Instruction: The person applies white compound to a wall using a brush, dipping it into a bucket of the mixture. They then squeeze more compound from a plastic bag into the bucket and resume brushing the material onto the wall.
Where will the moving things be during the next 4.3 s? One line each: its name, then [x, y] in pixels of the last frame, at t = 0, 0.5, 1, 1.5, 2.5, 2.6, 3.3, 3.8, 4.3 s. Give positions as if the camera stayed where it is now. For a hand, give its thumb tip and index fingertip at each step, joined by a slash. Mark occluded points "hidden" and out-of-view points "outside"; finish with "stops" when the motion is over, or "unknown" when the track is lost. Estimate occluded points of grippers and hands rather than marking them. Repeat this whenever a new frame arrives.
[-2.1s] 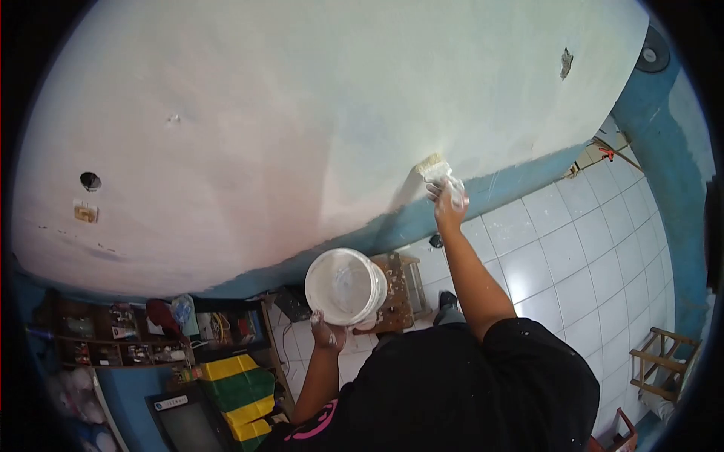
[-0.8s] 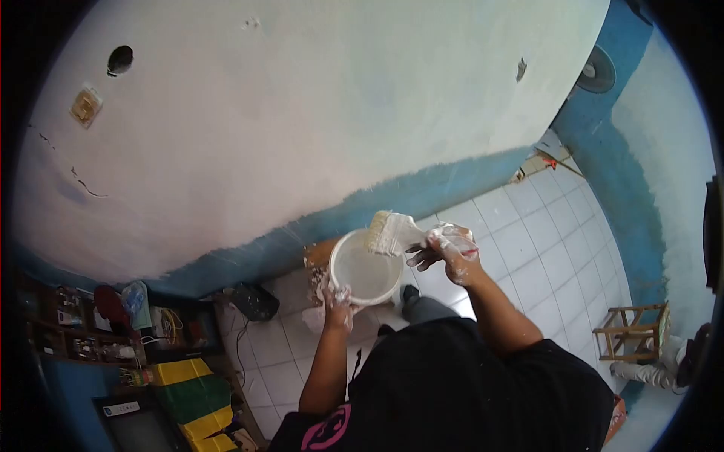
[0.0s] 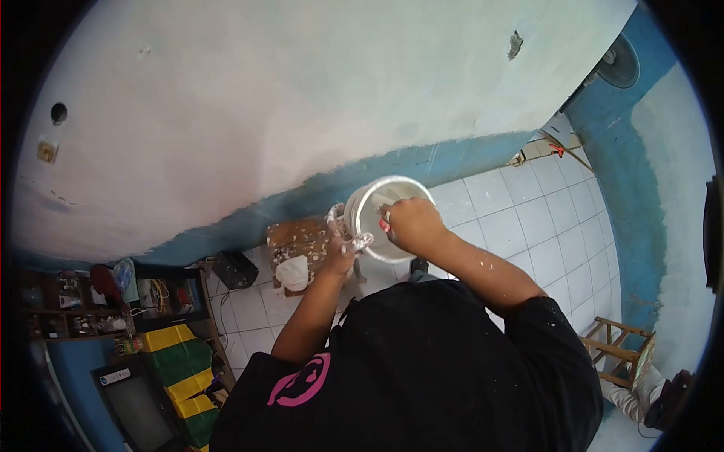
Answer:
white plastic bucket: [390, 219] [424, 189] [439, 187] [425, 185] [350, 205] [346, 206] [308, 231] [289, 230] [289, 230]
wide paintbrush with red handle: [385, 217] [417, 188] [426, 175] [415, 187] [360, 201] [358, 207] [322, 233] [304, 234] [303, 231]
left hand: [363, 237]/[340, 207] [405, 206]/[373, 183] [429, 200]/[391, 172] [417, 198]/[380, 180] [330, 216]/[319, 209] [329, 222]/[319, 217] [290, 239]/[288, 239] [271, 268]/[269, 271] [277, 270]/[279, 271]
right hand: [389, 227]/[388, 219] [427, 190]/[424, 184] [432, 178]/[437, 178] [419, 188]/[423, 183] [354, 198]/[357, 193] [354, 203]/[358, 199] [319, 229]/[326, 221] [299, 234]/[307, 228] [307, 262]/[312, 250]

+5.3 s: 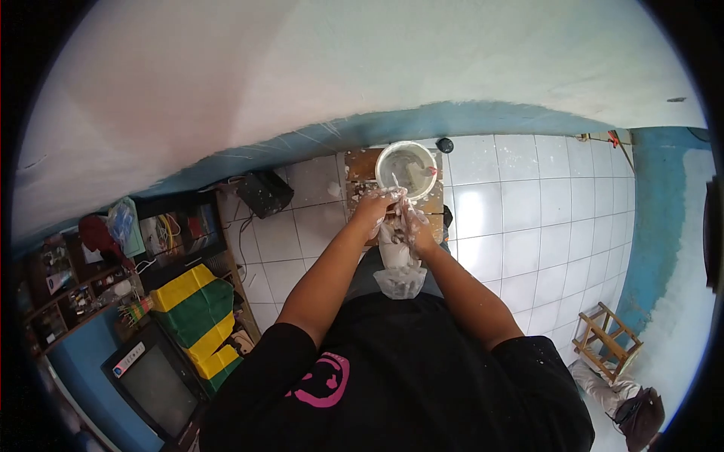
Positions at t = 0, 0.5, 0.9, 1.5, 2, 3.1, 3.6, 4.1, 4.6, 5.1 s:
plastic bag of white compound: [396, 249] [406, 253] [405, 252] [404, 249] [403, 248] [406, 255] [406, 257] [406, 257] [408, 255] [411, 248]
left hand: [398, 194]/[404, 194] [404, 235]/[406, 224] [401, 234]/[402, 228] [403, 239]/[407, 235] [400, 237]/[407, 238] [401, 239]/[407, 242] [399, 240]/[407, 243] [400, 240]/[407, 244] [403, 246]/[404, 247] [409, 251]/[408, 248]
right hand: [405, 204]/[393, 208] [415, 187]/[404, 196] [411, 186]/[401, 195] [400, 186]/[394, 194] [403, 186]/[395, 191] [404, 188]/[397, 194] [402, 190]/[397, 197] [401, 198]/[397, 195] [400, 189]/[394, 195] [399, 187]/[393, 192]

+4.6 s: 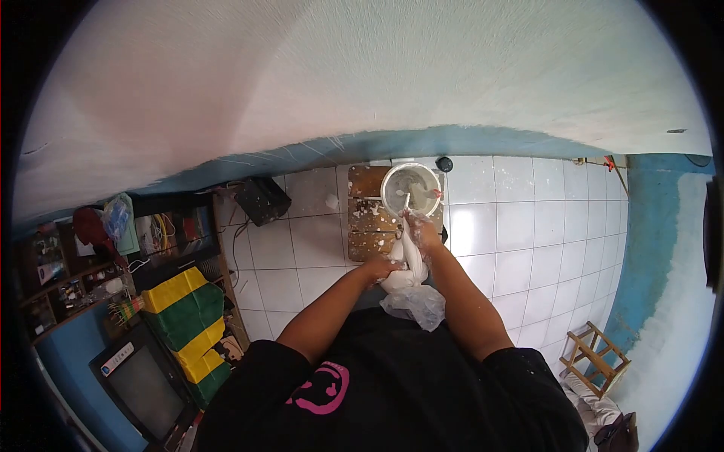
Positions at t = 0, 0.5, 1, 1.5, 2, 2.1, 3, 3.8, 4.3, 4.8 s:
plastic bag of white compound: [407, 273] [411, 268] [415, 267] [418, 268] [419, 268] [419, 267] [419, 266] [422, 264] stops
left hand: [404, 266]/[405, 266] [410, 271]/[409, 268] [415, 276]/[412, 267] [419, 268]/[420, 261] [421, 265]/[422, 258] [421, 265]/[422, 258] [421, 267]/[425, 260] [426, 265]/[432, 261] [431, 265]/[434, 261] [433, 266]/[433, 266]

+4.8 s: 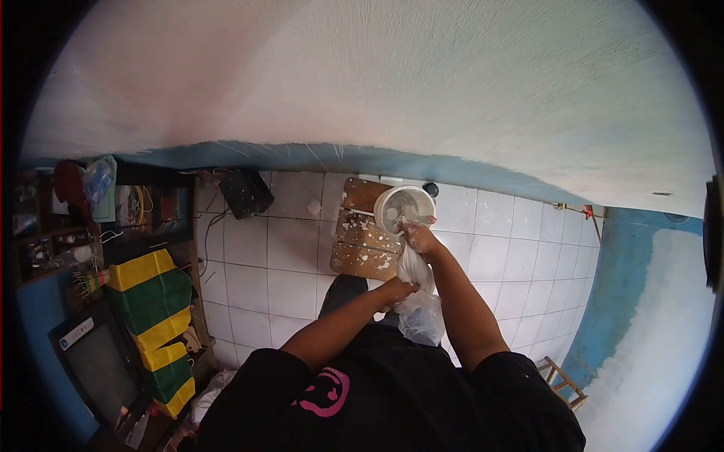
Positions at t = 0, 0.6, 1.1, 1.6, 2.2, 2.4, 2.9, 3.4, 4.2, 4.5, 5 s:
white plastic bucket: [405, 211] [405, 211] [405, 211] [405, 211] [405, 211] [405, 211] [404, 212] [421, 229] [533, 277] [557, 285] [572, 264]
wide paintbrush with red handle: [417, 216] [417, 216] [417, 216] [417, 216] [417, 216] [417, 216] [417, 216] [441, 238] [553, 289] [581, 297] [590, 273]
plastic bag of white compound: [416, 286] [418, 287] [403, 289] [359, 257] [362, 251] [363, 249] stops
left hand: [421, 288]/[419, 288] [422, 288]/[428, 282] [395, 284]/[403, 285] [351, 257]/[358, 262] [366, 258]/[364, 253] [363, 258]/[360, 254] [380, 222]/[373, 212] [410, 242]/[402, 224] [538, 293]/[538, 262] [566, 299]/[568, 274] [580, 276]/[577, 250]
right hand: [398, 228]/[395, 233] [401, 228]/[397, 232] [406, 221]/[401, 232] [367, 255]/[370, 253] [373, 251]/[377, 250] [378, 255]/[384, 252] [423, 239]/[447, 230] [442, 252]/[452, 241] [554, 301]/[553, 294] [585, 305]/[582, 300] [596, 274]/[593, 271]

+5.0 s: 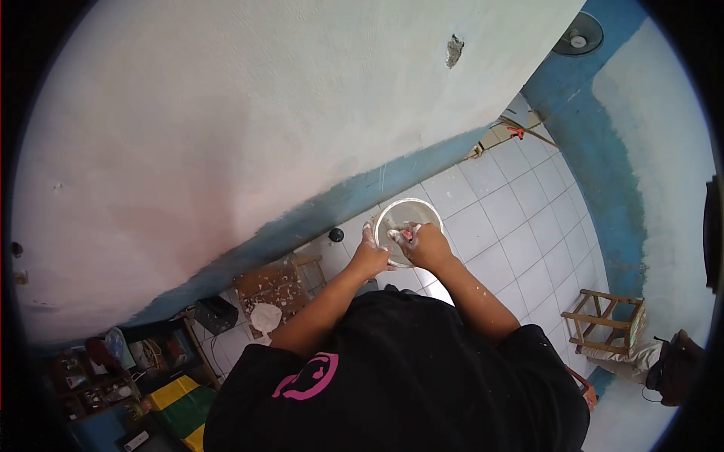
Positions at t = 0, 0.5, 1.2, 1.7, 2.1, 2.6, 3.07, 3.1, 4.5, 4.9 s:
white plastic bucket: [408, 232] [429, 203] [437, 184] [403, 204] [320, 235] [265, 261] [250, 281] [249, 282] [236, 304] [243, 304]
wide paintbrush with red handle: [402, 234] [427, 200] [481, 167] [441, 167] [361, 166] [233, 153] [266, 203] [263, 195] [224, 177] [270, 215]
left hand: [391, 246]/[375, 223] [414, 212]/[398, 191] [439, 195]/[418, 180] [404, 220]/[380, 209] [307, 260]/[284, 245] [251, 287]/[235, 270] [238, 304]/[225, 289] [237, 304]/[225, 289] [218, 324]/[209, 305] [225, 322]/[217, 305]
right hand: [395, 234]/[404, 229] [423, 198]/[433, 200] [513, 142]/[502, 154] [480, 154]/[461, 160] [408, 154]/[392, 165] [240, 181]/[244, 177] [261, 212]/[265, 214] [259, 208]/[264, 210] [222, 183]/[225, 176] [267, 224]/[268, 219]

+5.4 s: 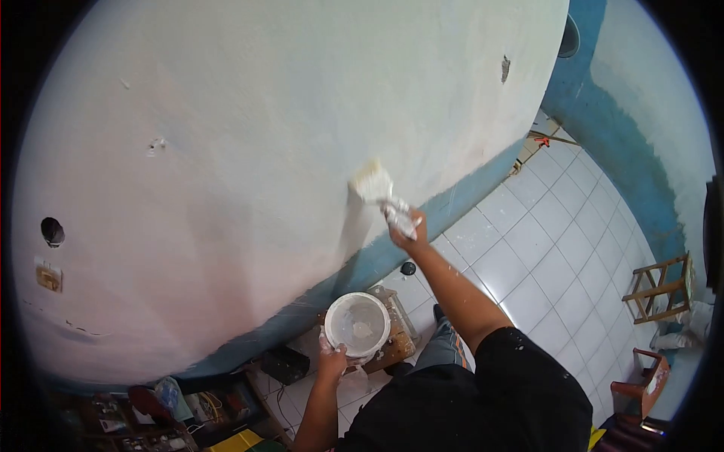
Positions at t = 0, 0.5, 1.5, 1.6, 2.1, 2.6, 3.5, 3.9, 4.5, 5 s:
white plastic bucket: [358, 325] [360, 317] [345, 337] [344, 337] [346, 334] [345, 337] [355, 321] [378, 288] [446, 237] [435, 243]
wide paintbrush with red handle: [378, 190] [367, 135] [383, 189] [381, 145] [359, 171] [371, 212] [373, 141] [425, 211] [435, 242] [429, 252]
left hand: [344, 345]/[332, 328] [346, 339]/[333, 321] [333, 357]/[321, 340] [333, 357]/[321, 341] [333, 353]/[321, 338] [334, 357]/[319, 340] [344, 344]/[329, 327] [360, 312]/[341, 292] [435, 263]/[411, 241] [427, 267]/[398, 247]
right hand: [387, 212]/[386, 204] [393, 157]/[382, 151] [396, 181]/[386, 180] [404, 158]/[392, 152] [384, 181]/[374, 171] [377, 206]/[372, 210] [393, 171]/[386, 162] [461, 203]/[446, 209] [436, 248]/[438, 241] [432, 258]/[432, 253]

